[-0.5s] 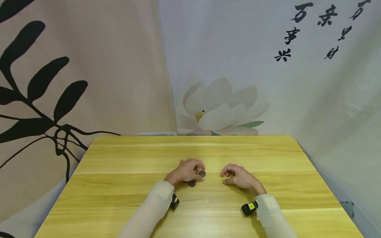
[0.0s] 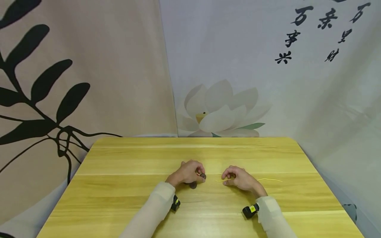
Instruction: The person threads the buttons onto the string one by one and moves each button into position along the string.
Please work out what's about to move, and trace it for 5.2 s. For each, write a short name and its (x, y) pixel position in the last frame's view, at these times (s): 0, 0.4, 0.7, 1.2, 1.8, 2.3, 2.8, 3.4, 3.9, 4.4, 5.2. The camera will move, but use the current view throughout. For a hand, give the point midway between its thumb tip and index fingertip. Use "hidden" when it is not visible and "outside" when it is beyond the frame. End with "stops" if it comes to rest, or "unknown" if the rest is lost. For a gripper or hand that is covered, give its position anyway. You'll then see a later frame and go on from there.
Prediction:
gray button: (203, 176) (203, 175) (203, 175) (202, 173) (202, 172) (200, 167) (197, 163) stops
yellow string: (249, 179) (249, 180) (249, 180) (249, 180) (248, 179) (245, 180) (244, 180) (242, 179) (239, 179) (237, 178) (230, 177)
left hand: (201, 178) (201, 177) (201, 176) (201, 175) (200, 174) (199, 168) (194, 161) (193, 161) (189, 160) stops
right hand: (219, 181) (219, 181) (220, 182) (219, 181) (221, 179) (218, 177) (216, 176) (215, 174) (212, 171) (212, 169) (209, 166)

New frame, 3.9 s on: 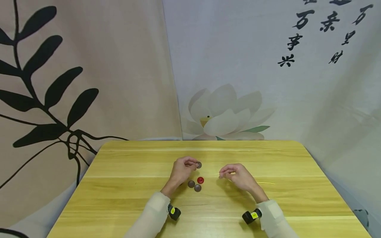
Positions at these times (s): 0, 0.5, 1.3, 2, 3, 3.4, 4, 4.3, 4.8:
yellow string: (244, 182) (241, 181) (235, 179) (233, 180) (230, 179) stops
right hand: (217, 174) (216, 172) (213, 168) (211, 169) (208, 170) stops

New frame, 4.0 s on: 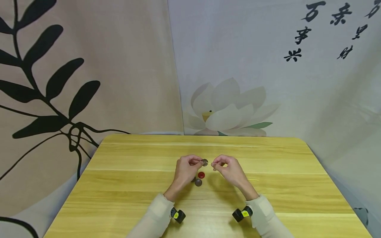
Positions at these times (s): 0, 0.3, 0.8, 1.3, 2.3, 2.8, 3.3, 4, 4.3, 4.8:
right hand: (209, 165) (208, 166) (208, 165) (207, 165) (206, 167) (205, 165) (203, 164) stops

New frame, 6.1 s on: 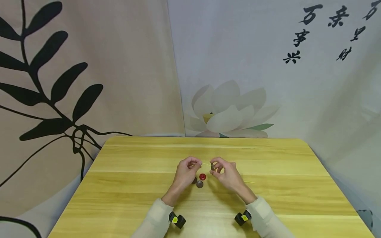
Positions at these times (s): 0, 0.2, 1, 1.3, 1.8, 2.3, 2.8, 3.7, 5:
gray button: (213, 167) (215, 167) (219, 167) (221, 167) (222, 168) (224, 168) (224, 169) (224, 173) (223, 173)
yellow string: (224, 176) (223, 175) (221, 169) (221, 168) (220, 167) (221, 167) (221, 168) (220, 171) (218, 172)
left hand: (198, 163) (197, 163) (195, 162) (195, 162) (193, 162) stops
right hand: (206, 168) (208, 168) (214, 168) (215, 168) (216, 169) (218, 169) (219, 170) (218, 174) (219, 169)

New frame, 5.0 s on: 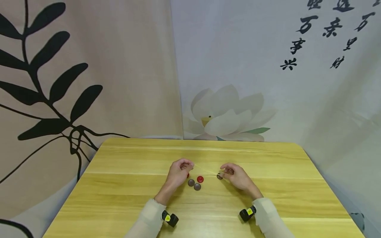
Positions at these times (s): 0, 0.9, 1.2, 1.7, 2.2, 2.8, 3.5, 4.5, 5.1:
left hand: (190, 164) (194, 164) (197, 164) (197, 165) (197, 166) (193, 165) (181, 169) (181, 170) (182, 172)
right hand: (216, 172) (200, 163) (201, 163) (199, 165) (200, 167) (201, 166) (206, 165) stops

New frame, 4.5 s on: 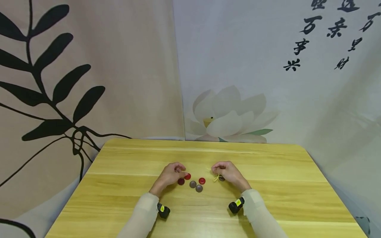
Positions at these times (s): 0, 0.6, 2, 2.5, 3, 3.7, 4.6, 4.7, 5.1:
red button: (188, 177) (188, 177) (188, 176) (188, 175) (188, 173) (188, 171) (189, 169) stops

